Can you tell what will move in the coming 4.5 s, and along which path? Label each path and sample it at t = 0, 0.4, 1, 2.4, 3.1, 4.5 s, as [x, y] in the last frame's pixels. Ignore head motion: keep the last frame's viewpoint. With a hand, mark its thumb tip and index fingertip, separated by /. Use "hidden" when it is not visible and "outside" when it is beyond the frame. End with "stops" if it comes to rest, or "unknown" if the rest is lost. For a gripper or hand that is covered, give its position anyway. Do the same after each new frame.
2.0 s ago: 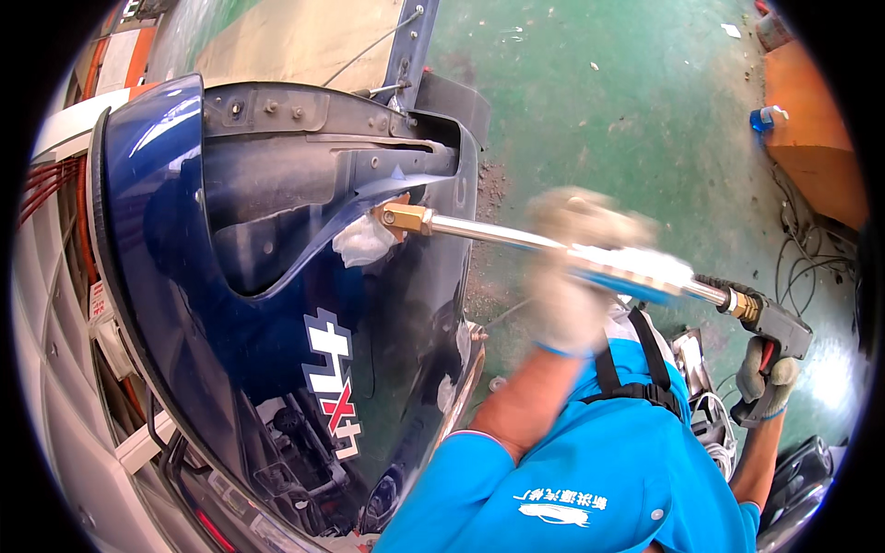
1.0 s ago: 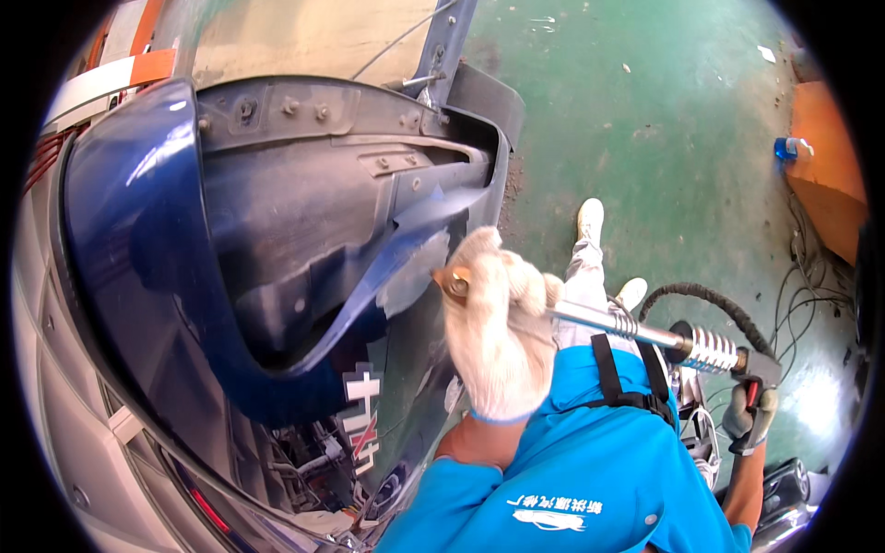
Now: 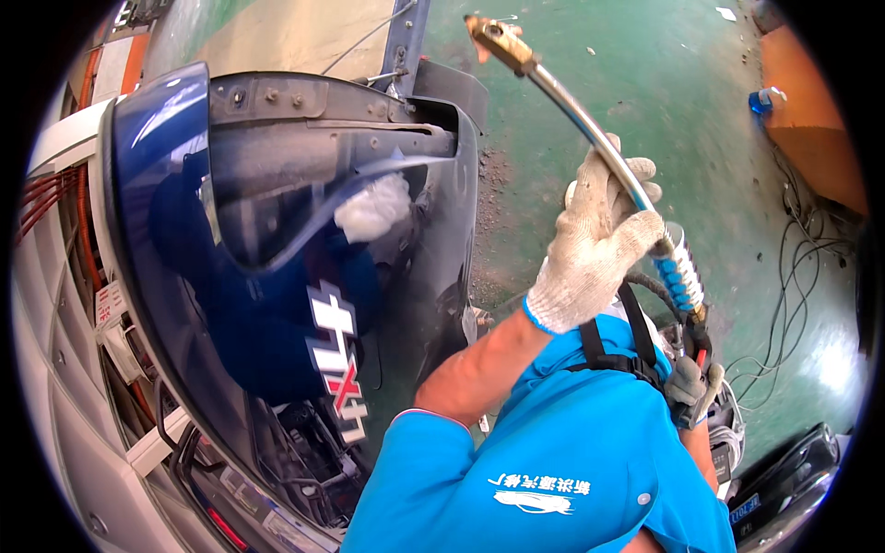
slide-hammer dent puller welding gun: [639, 200] [681, 258] [720, 288] [650, 310] [614, 360] [502, 529]
left hand: [647, 225]/[617, 148] [410, 295]/[397, 241] [416, 214]/[411, 154] [332, 409]/[272, 428] [351, 467]/[318, 482] [451, 533]/[467, 537]
right hand: [718, 364]/[687, 330] [704, 401]/[687, 392] [696, 425]/[688, 416] [685, 421]/[669, 388] [647, 456]/[635, 435] [601, 539]/[593, 519]

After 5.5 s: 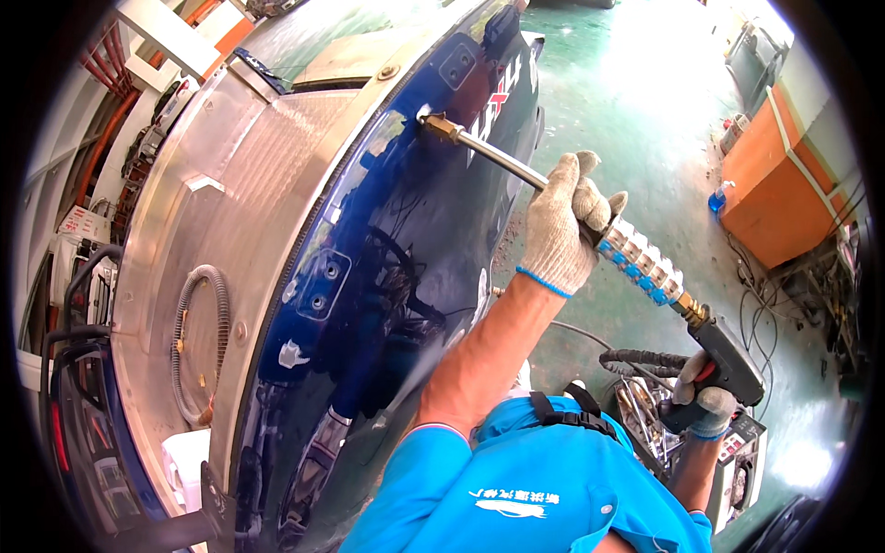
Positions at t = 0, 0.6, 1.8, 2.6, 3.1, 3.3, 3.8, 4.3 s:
slide-hammer dent puller welding gun: [602, 232] [608, 226] [630, 224] [606, 222] [597, 340] [586, 361] [551, 356] [546, 357]
left hand: [566, 157]/[592, 163] [571, 146]/[597, 152] [598, 166]/[627, 169] [457, 102]/[468, 126] [458, 248]/[489, 241] [471, 293]/[510, 286] [409, 281]/[446, 282] [405, 281]/[440, 280]
right hand: [710, 395]/[695, 368] [730, 388]/[714, 361] [742, 386]/[729, 330] [736, 395]/[710, 366] [707, 445]/[693, 401] [712, 447]/[692, 411] [708, 467]/[700, 412] [704, 476]/[705, 410]

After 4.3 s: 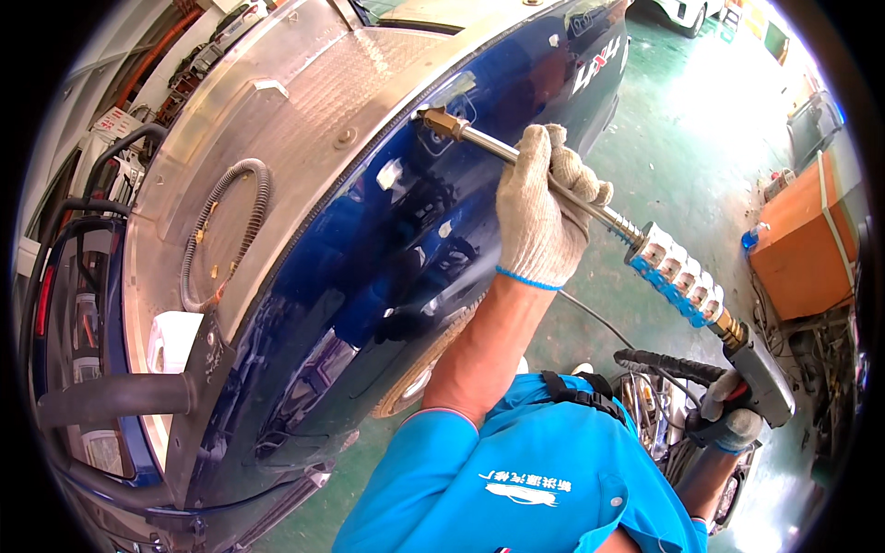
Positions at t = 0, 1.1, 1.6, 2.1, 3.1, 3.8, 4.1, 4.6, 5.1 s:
slide-hammer dent puller welding gun: [629, 235] [629, 229] [626, 230] [630, 250] [583, 299] [577, 297] [585, 298] [592, 288] [584, 304]
left hand: [529, 127]/[560, 133] [519, 129]/[553, 126] [611, 168]/[654, 169] [418, 98]/[445, 142] [417, 154]/[443, 161] [585, 263]/[611, 251] [459, 208]/[497, 196] [416, 147]/[435, 172] [417, 167]/[444, 173]
right hand: [737, 419]/[738, 357] [764, 426]/[755, 362] [760, 432]/[758, 370] [732, 451]/[737, 398] [696, 463]/[688, 419] [700, 471]/[703, 411] [705, 472]/[701, 413] [704, 465]/[699, 412] [700, 450]/[697, 405]

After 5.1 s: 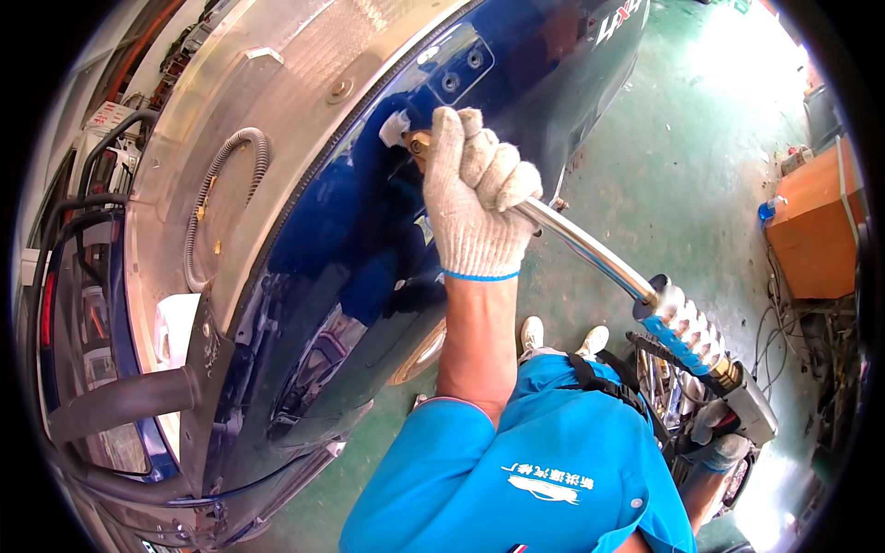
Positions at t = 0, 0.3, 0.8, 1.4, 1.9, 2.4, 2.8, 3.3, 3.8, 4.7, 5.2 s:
slide-hammer dent puller welding gun: [629, 278] [623, 269] [622, 271] [618, 272] [624, 282] [621, 272] [625, 265] [624, 266] [618, 257] [633, 271] [627, 260]
left hand: [434, 114]/[470, 119] [420, 110]/[449, 112] [416, 115]/[454, 114] [641, 258]/[689, 252] [362, 123]/[396, 150] [417, 119]/[438, 125] [415, 111]/[438, 113] [413, 114]/[444, 115] [609, 215]/[642, 201] [387, 114]/[418, 137] [412, 107]/[440, 117]
right hand: [728, 438]/[726, 387] [725, 439]/[720, 384] [734, 429]/[723, 384] [742, 435]/[728, 391] [741, 438]/[730, 392] [728, 434]/[717, 391] [728, 432]/[718, 390] [733, 429]/[725, 384] [733, 430]/[730, 382] [730, 447]/[720, 405] [734, 426]/[719, 398]

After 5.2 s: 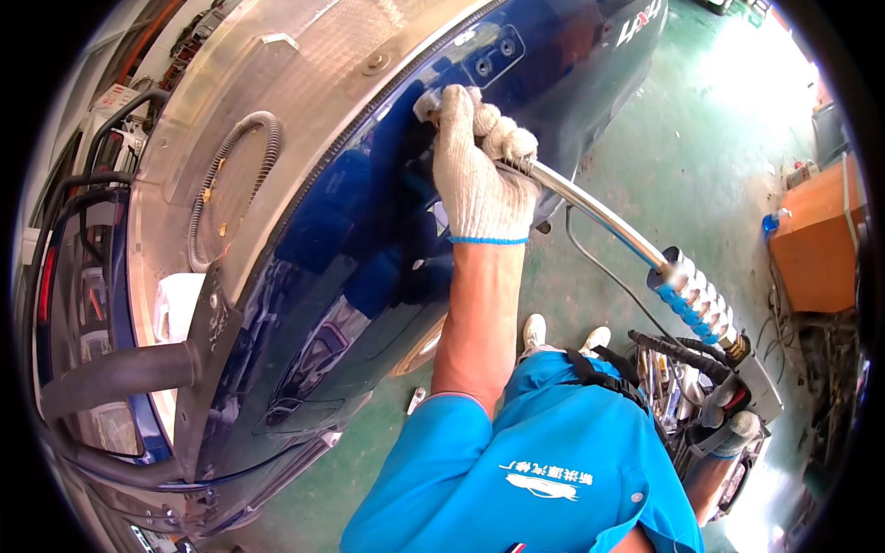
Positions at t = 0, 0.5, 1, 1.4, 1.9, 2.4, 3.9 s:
slide-hammer dent puller welding gun: [643, 249] [643, 251] [644, 250] [636, 251] [633, 282] [606, 352] [578, 381]
left hand: [443, 91]/[471, 103] [439, 96]/[467, 104] [540, 166]/[582, 150] [669, 224]/[689, 213] [402, 104]/[438, 139] [576, 300]/[598, 306] [544, 313]/[556, 322]
right hand: [739, 421]/[724, 394] [741, 422]/[728, 395] [742, 425]/[729, 387] [742, 432]/[728, 405] [731, 464]/[722, 434] [667, 477]/[655, 456] [629, 497]/[625, 473]

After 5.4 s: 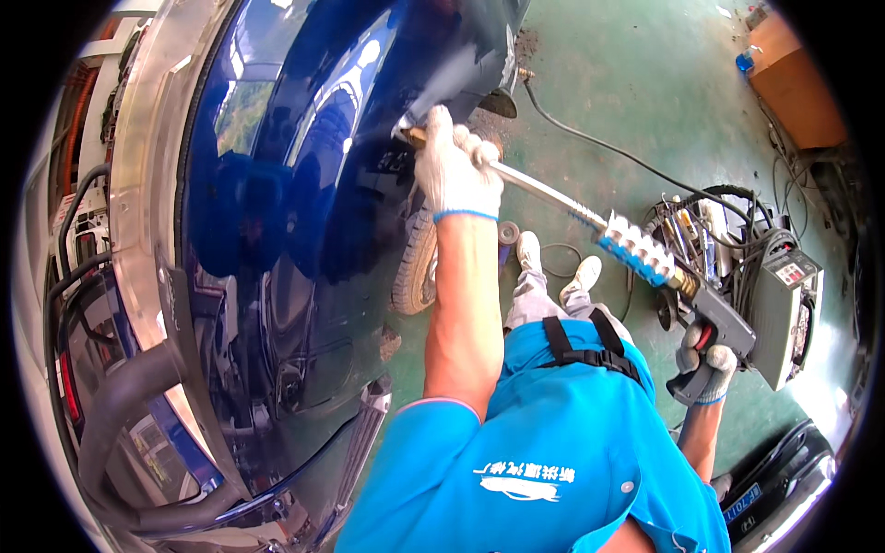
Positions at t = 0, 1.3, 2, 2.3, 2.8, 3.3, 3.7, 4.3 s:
left hand: [435, 105]/[447, 126] [429, 109]/[447, 119] [495, 137]/[515, 143] [385, 109]/[412, 131] [419, 112]/[434, 122] [416, 110]/[430, 119] [411, 113]/[428, 121] [574, 179]/[598, 189]
right hand: [714, 349]/[696, 326] [716, 344]/[696, 302] [720, 344]/[695, 313] [704, 367]/[690, 335] [706, 350]/[686, 322] [706, 346]/[687, 314] [710, 342]/[690, 313] [707, 344]/[681, 321]

